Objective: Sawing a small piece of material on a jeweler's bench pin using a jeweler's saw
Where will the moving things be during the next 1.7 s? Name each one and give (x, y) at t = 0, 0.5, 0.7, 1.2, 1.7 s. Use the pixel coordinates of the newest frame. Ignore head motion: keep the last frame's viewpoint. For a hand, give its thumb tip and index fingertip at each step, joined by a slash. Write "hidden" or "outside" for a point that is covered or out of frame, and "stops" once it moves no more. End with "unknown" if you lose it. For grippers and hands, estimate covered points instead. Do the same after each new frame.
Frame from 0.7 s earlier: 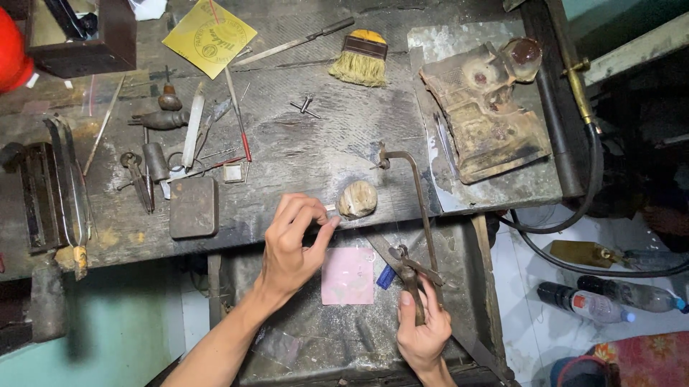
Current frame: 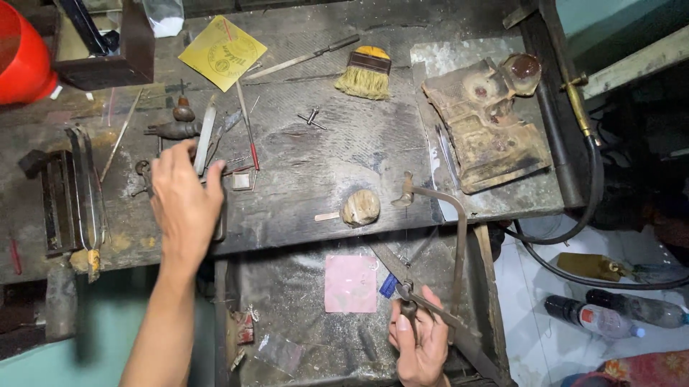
jeweler's saw with metal frame: (460, 263) (409, 259) (385, 263) (377, 266) (376, 270)
white wax stick: (206, 134) (281, 195) (334, 252) (340, 264) (351, 266)
left hand: (220, 162)/(194, 147) (268, 216)/(271, 204) (320, 275)/(330, 254) (319, 287)/(333, 268) (329, 288)/(342, 269)
right hand: (401, 323)/(427, 290) (382, 319)/(403, 288) (373, 320)/(389, 286) (369, 322)/(385, 295) (368, 325)/(382, 301)

